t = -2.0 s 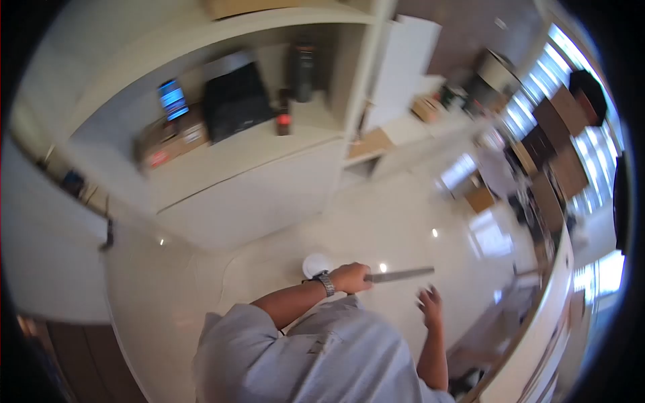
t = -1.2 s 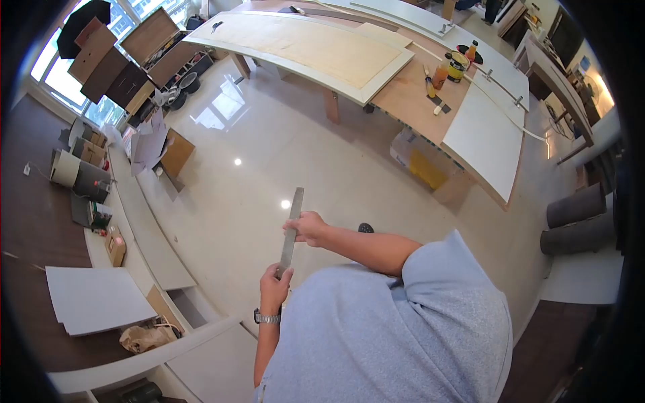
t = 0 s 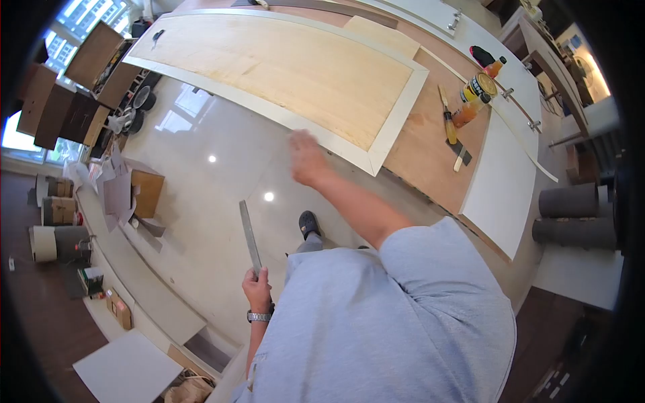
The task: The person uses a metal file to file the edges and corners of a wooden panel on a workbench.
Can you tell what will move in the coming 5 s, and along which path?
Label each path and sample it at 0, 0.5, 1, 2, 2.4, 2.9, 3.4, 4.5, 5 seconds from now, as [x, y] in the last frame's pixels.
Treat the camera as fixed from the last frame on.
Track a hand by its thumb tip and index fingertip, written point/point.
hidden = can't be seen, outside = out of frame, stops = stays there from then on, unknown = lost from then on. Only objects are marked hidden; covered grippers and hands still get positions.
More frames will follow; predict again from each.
flat metal file with black and yellow handle: [252, 245] [259, 178] [292, 178] [290, 187] [315, 172] [343, 143] [344, 141] [338, 167] [335, 175]
left hand: [264, 267]/[264, 274] [261, 207]/[257, 206] [296, 205]/[290, 204] [293, 213]/[283, 203] [310, 201]/[306, 180] [329, 176]/[330, 156] [331, 173]/[331, 152] [327, 199]/[328, 178] [327, 209]/[326, 189]
right hand: [293, 162]/[291, 137] [341, 153]/[339, 145] [346, 160]/[346, 151] [351, 124]/[356, 122] [381, 108]/[393, 99] [382, 101]/[394, 91] unknown

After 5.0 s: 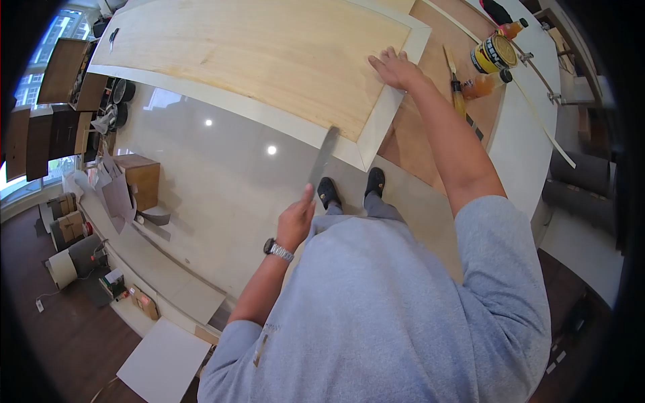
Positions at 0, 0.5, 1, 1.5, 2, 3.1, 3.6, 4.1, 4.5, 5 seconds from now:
flat metal file with black and yellow handle: [319, 164] [338, 157] [370, 144] [376, 144] [359, 182] [367, 152] [379, 139] [370, 115] [393, 121] [383, 186]
left hand: [314, 205]/[311, 184] [329, 198]/[327, 175] [355, 186]/[355, 161] [361, 185]/[361, 162] [353, 224]/[349, 202] [379, 191]/[367, 172] [384, 181]/[373, 160] [365, 168]/[333, 141] [341, 146]/[317, 114] [273, 216]/[270, 203]
right hand: [369, 60]/[382, 51] [369, 58]/[381, 51] [369, 60]/[382, 52] [369, 59]/[382, 51] [369, 62]/[382, 52] [370, 66]/[380, 56] [371, 63]/[379, 53] [379, 149]/[358, 154] [393, 131]/[379, 136] [388, 221]/[392, 203]

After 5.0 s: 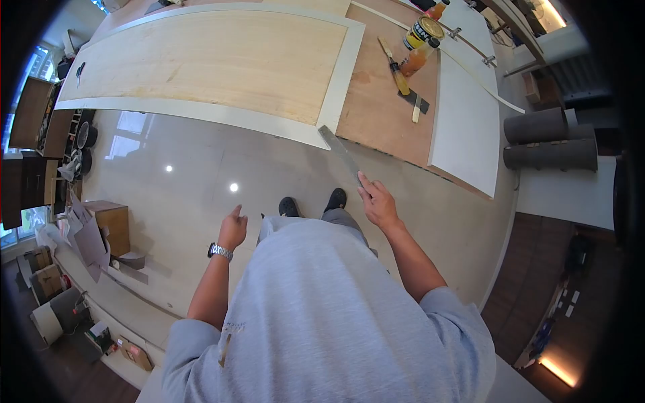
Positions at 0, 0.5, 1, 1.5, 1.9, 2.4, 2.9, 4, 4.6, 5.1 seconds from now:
flat metal file with black and yellow handle: [347, 159] [339, 148] [328, 128] [322, 120] [327, 108] [331, 106] [340, 120] [324, 121] [333, 151] [326, 125]
left hand: [245, 217]/[241, 207] [245, 214]/[239, 201] [266, 149]/[259, 122] [260, 151]/[260, 125] [256, 152]/[260, 126] [254, 148]/[259, 122] unknown
right hand: [360, 192]/[359, 173] [357, 172]/[352, 156] [347, 158]/[344, 141] [346, 153]/[340, 137] [348, 141]/[344, 127] [347, 134]/[344, 117] [357, 149]/[355, 135] [343, 156]/[339, 139] [347, 185]/[345, 170] [345, 158]/[342, 142]

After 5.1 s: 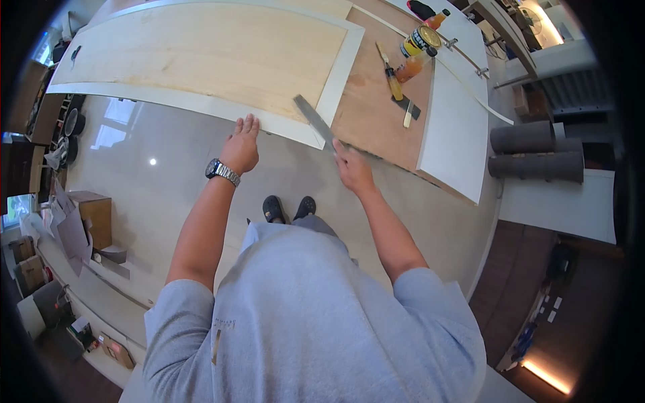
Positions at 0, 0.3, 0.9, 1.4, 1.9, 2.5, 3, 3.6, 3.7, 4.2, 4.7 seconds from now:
flat metal file with black and yellow handle: [319, 125] [330, 141] [319, 110] [309, 155] [318, 156] [329, 132] [312, 152] [328, 130] [322, 134] [303, 147] [318, 127]
left hand: [248, 144]/[255, 119] [245, 145]/[253, 119] [244, 145]/[256, 120] [218, 125]/[233, 103] [212, 118]/[235, 104] unknown
right hand: [336, 158]/[335, 142] [344, 166]/[341, 150] [333, 141]/[331, 124] [300, 191]/[310, 176] [304, 188]/[314, 176] [319, 164]/[330, 151] [302, 183]/[312, 171] [307, 164]/[318, 152] [305, 165]/[316, 153] [285, 178]/[298, 166] [295, 160]/[309, 150]

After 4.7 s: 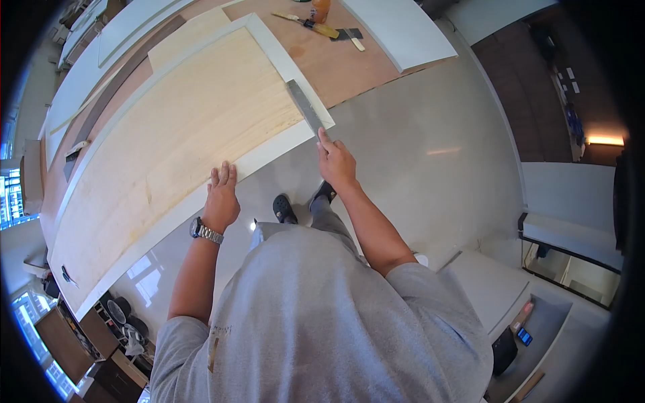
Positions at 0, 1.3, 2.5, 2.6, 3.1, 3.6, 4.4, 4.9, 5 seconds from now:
flat metal file with black and yellow handle: [308, 112] [293, 139] [288, 125] [285, 147] [294, 121] [348, 124] [312, 122] [336, 105] [340, 110]
right hand: [319, 152]/[320, 134] [308, 175]/[307, 157] [299, 162]/[298, 144] [300, 175]/[299, 158] [305, 159]/[305, 141] [347, 160]/[353, 143] [322, 160]/[322, 144] [342, 137]/[344, 121] [346, 147]/[348, 131]

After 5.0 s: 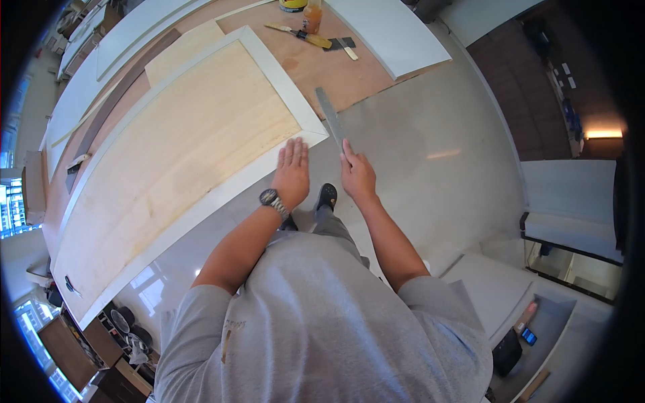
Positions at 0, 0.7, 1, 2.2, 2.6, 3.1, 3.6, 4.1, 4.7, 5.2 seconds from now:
flat metal file with black and yellow handle: [334, 121] [311, 147] [313, 146] [310, 123] [363, 132] [368, 90] [259, 190] [293, 186] [298, 125] [291, 151]
left hand: [303, 172]/[306, 145] [274, 191]/[274, 165] [273, 191]/[274, 165] [274, 195]/[275, 165] [309, 177]/[307, 150] [378, 146]/[358, 122] [287, 207]/[274, 212] [325, 197]/[307, 205] [326, 154]/[308, 149] [320, 174]/[301, 170]
right hand: [341, 158]/[343, 141] [325, 175]/[323, 159] [326, 175]/[325, 158] [321, 161]/[321, 144] [367, 159]/[377, 144] [371, 106]/[367, 104] [294, 137]/[280, 116] [318, 140]/[275, 118] [285, 92]/[264, 70] [280, 88]/[264, 70]

